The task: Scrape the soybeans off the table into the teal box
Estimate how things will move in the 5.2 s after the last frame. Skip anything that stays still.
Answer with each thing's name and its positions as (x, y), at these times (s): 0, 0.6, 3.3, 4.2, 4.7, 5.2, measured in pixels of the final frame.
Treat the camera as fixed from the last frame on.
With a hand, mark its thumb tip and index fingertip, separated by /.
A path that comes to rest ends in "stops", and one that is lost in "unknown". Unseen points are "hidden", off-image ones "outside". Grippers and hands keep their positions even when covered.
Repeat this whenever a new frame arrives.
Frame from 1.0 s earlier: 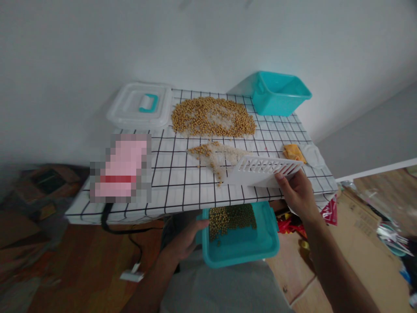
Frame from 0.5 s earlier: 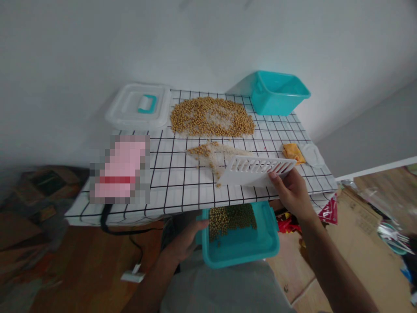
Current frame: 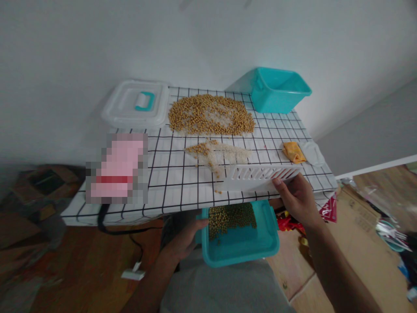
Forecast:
white slotted plastic scraper: (259, 177) (263, 179) (255, 156) (250, 167) (250, 176) (256, 181)
right hand: (275, 180)/(273, 176) (278, 184)/(278, 180) (271, 161)/(270, 155) (265, 169)/(264, 164) (265, 178)/(264, 172) (272, 187)/(271, 181)

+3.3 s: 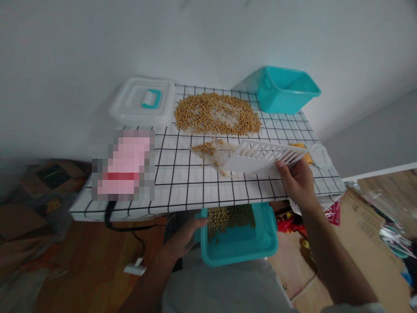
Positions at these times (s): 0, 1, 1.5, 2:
white slotted plastic scraper: (263, 157) (257, 167) (257, 177) (262, 182)
right hand: (279, 162)/(278, 156) (273, 170)/(272, 166) (272, 180)/(271, 174) (279, 189)/(278, 183)

